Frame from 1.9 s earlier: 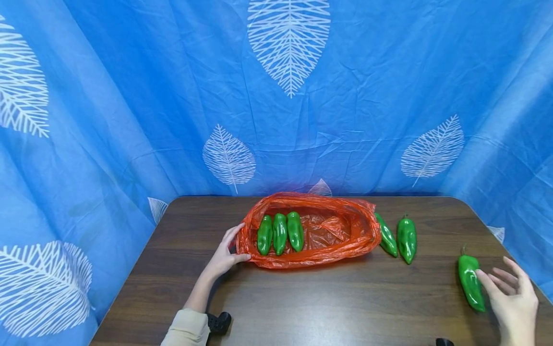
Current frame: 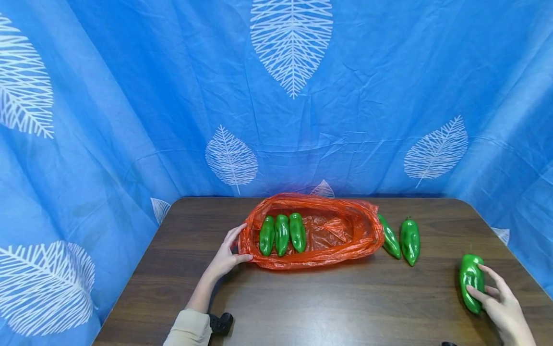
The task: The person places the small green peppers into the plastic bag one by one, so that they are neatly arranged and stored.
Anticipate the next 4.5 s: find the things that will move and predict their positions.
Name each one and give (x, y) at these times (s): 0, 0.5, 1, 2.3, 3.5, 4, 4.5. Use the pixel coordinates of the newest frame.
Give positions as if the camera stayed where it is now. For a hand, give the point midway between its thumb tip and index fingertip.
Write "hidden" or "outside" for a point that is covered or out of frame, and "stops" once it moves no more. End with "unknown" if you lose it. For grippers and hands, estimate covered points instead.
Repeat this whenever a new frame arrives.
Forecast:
green pepper: (472, 282) (463, 271) (437, 252) (343, 238) (317, 234) (313, 229) (311, 230)
right hand: (480, 270) (470, 264) (446, 247) (348, 234) (317, 230) (313, 225) (311, 226)

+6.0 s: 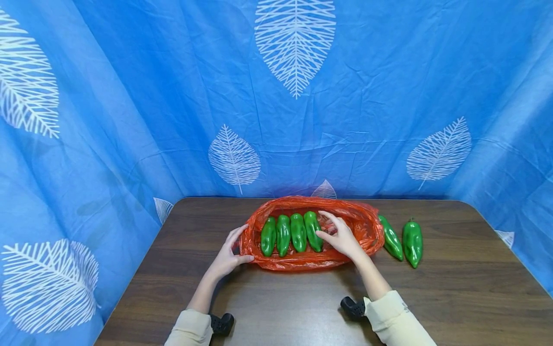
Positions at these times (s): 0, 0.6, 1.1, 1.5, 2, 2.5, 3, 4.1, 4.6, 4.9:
green pepper: (412, 243) (412, 243) (412, 243) (412, 243) (412, 243) (412, 243) (412, 243) (413, 236) (405, 226) (384, 229)
right hand: (321, 223) (366, 205) (420, 211) (440, 227) (430, 234) (419, 234) (414, 236) (419, 230) (412, 223) (393, 224)

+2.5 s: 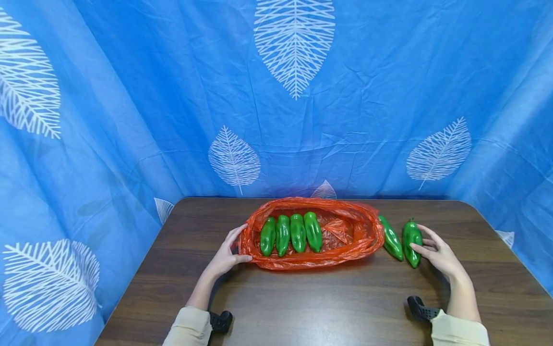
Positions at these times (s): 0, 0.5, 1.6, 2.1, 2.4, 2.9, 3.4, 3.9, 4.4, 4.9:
green pepper: (412, 243) (411, 243) (413, 236) (405, 226) (384, 229) (354, 234) (337, 238) (331, 235) (328, 231) (328, 230)
right hand: (419, 235) (414, 236) (419, 230) (411, 223) (392, 225) (359, 230) (340, 233) (334, 229) (331, 225) (330, 224)

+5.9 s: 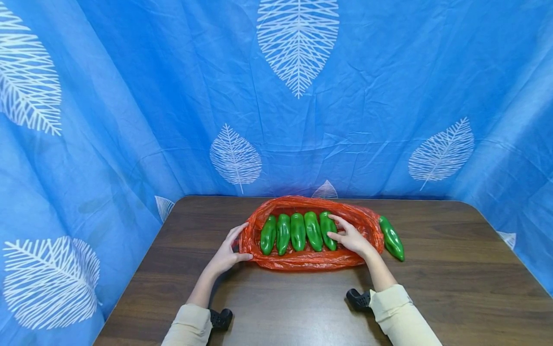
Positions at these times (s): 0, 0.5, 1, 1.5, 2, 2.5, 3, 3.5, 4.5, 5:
green pepper: (391, 238) (391, 238) (391, 238) (391, 238) (391, 238) (395, 241) (395, 238) (399, 226) (353, 243) (354, 243)
right hand: (330, 225) (342, 217) (381, 205) (395, 216) (388, 228) (388, 230) (396, 227) (403, 216) (353, 230) (352, 231)

